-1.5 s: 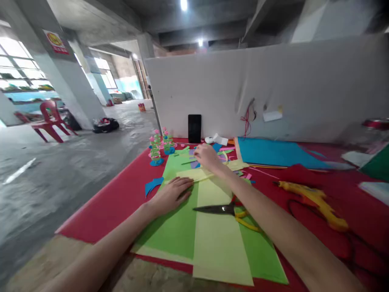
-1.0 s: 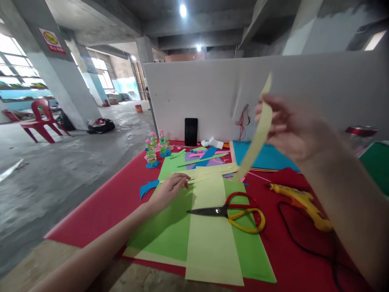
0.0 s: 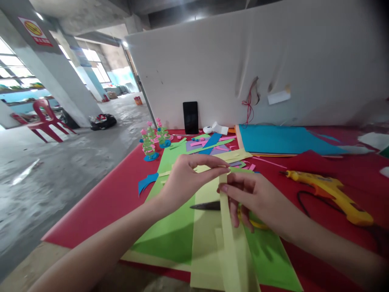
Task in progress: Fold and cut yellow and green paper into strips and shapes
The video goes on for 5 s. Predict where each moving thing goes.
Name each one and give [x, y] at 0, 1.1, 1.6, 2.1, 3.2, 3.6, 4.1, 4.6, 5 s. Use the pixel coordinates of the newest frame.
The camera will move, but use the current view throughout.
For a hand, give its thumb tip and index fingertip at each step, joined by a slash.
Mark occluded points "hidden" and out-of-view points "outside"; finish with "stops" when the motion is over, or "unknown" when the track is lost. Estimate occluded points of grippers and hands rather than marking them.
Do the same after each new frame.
pale yellow paper strip: [227, 223] [241, 170] [227, 166] [226, 162] [236, 173] [248, 203] [256, 207] [261, 206] [257, 201]
left hand: [228, 170]/[228, 170] [237, 180]/[239, 171] [231, 168]/[228, 168] [229, 166]/[228, 169] [235, 175]/[237, 174] [228, 162]/[238, 160] [227, 161]/[235, 180] [237, 179]/[238, 174] [234, 178]/[236, 172]
right hand: [217, 187]/[221, 195] [242, 171]/[245, 163] [232, 180]/[235, 175] [239, 177]/[241, 185] [237, 178]/[239, 175] [241, 181]/[241, 187] [237, 177]/[245, 190] [238, 178]/[247, 189] [237, 174]/[243, 185]

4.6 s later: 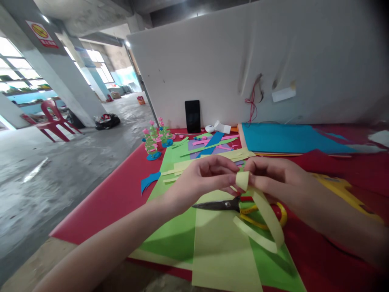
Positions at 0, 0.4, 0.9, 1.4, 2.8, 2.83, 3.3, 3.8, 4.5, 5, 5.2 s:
pale yellow paper strip: [264, 207] [260, 202] [266, 197] [263, 198] [254, 189] [254, 188] [254, 189] [252, 193] [254, 199] [255, 197] [256, 195]
left hand: [240, 178]/[240, 174] [237, 177]/[239, 172] [236, 184]/[246, 166] [245, 181]/[246, 172] [239, 181]/[242, 171] [240, 183]/[242, 170] [239, 179]/[241, 172] [241, 180]/[242, 176] [243, 196]/[243, 195] [243, 188]/[244, 190] [248, 188]/[247, 178]
right hand: [241, 178]/[249, 190] [239, 174]/[245, 185] [243, 172]/[243, 173] [240, 183]/[239, 180] [247, 176]/[241, 173] [247, 175]/[241, 173] [251, 178]/[242, 172] [242, 181]/[245, 183] [245, 191]/[244, 197] [244, 189]/[246, 198] [245, 179]/[248, 185]

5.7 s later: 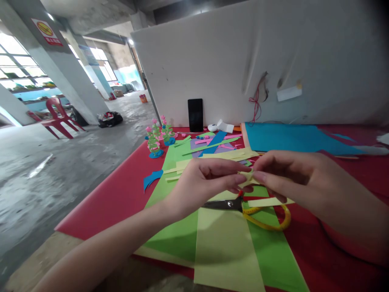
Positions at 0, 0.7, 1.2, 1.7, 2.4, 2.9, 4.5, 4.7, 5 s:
pale yellow paper strip: [258, 193] [258, 193] [255, 188] [256, 188] [269, 206] [269, 231] [270, 214] [270, 216] [273, 225]
left hand: [249, 180]/[254, 173] [250, 182]/[251, 176] [248, 183]/[247, 171] [247, 180]/[247, 172] [253, 193]/[254, 184] [256, 210]/[253, 178] [240, 181]/[237, 198] [239, 183]/[236, 195] [240, 195]/[239, 206]
right hand: [247, 174]/[253, 181] [251, 175]/[254, 182] [249, 170]/[256, 184] [248, 172]/[258, 184] [248, 192]/[245, 195] [244, 205]/[250, 210] [251, 175]/[250, 186] unknown

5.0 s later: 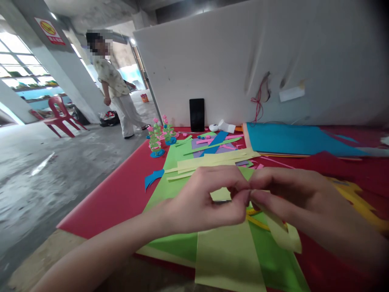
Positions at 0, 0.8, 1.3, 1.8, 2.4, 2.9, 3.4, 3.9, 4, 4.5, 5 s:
pale yellow paper strip: [278, 229] [274, 225] [276, 224] [276, 227] [274, 237] [269, 234] [274, 225] [269, 209] [270, 215] [262, 212] [264, 213]
left hand: [244, 198]/[243, 208] [244, 197]/[243, 205] [242, 197]/[242, 206] [246, 193]/[246, 208] [267, 208]/[256, 226] [265, 206]/[253, 227] [260, 192]/[251, 216] [251, 178]/[249, 200] [253, 180]/[252, 196] [254, 185]/[248, 191] [256, 190]/[251, 196]
right hand: [245, 192]/[250, 205] [250, 200]/[251, 205] [253, 196]/[265, 210] [257, 195]/[265, 207] [250, 192]/[264, 213] [248, 195]/[276, 210] [251, 194]/[261, 209] [259, 184]/[249, 196] [256, 187]/[253, 201] [254, 195]/[254, 204] [257, 196]/[261, 208]

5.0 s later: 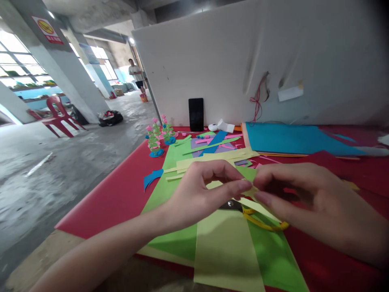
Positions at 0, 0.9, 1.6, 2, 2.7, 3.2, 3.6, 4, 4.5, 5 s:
pale yellow paper strip: [260, 209] [260, 209] [260, 203] [258, 204] [253, 208] [254, 209] [265, 223] [265, 224] [272, 221] [263, 221]
left hand: [253, 187]/[247, 193] [262, 200]/[255, 194] [260, 201]/[250, 203] [256, 195]/[253, 195] [259, 197]/[254, 199] [254, 199]/[248, 200] [258, 205]/[248, 209] [255, 198]/[245, 210] [248, 180]/[237, 203] [248, 179]/[240, 202]
right hand: [253, 193]/[257, 205] [258, 200]/[272, 213] [261, 198]/[270, 212] [262, 199]/[266, 210] [259, 206]/[269, 214] [259, 205]/[272, 213] [264, 210]/[273, 216] [261, 208]/[271, 216] [248, 193]/[252, 196] [250, 191]/[254, 198]

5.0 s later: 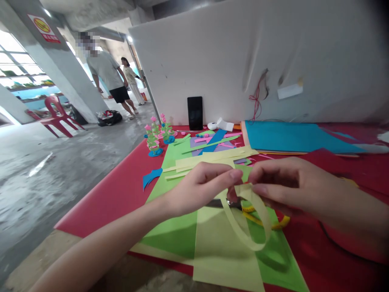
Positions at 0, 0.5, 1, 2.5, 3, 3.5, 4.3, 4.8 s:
pale yellow paper strip: [261, 219] [251, 223] [258, 223] [255, 219] [255, 219] [254, 219] [191, 178] [209, 191]
left hand: [247, 177]/[239, 200] [252, 192]/[238, 206] [247, 187]/[241, 199] [245, 181]/[235, 191] [251, 187]/[242, 193] [251, 191]/[242, 170] [240, 163]/[238, 171] [243, 171]/[233, 174]
right hand: [249, 189]/[253, 196] [248, 183]/[251, 190] [245, 193]/[249, 197] [260, 165]/[259, 193] [246, 180]/[250, 197] [246, 174]/[248, 189] [238, 182]/[238, 190] [236, 186]/[244, 197]

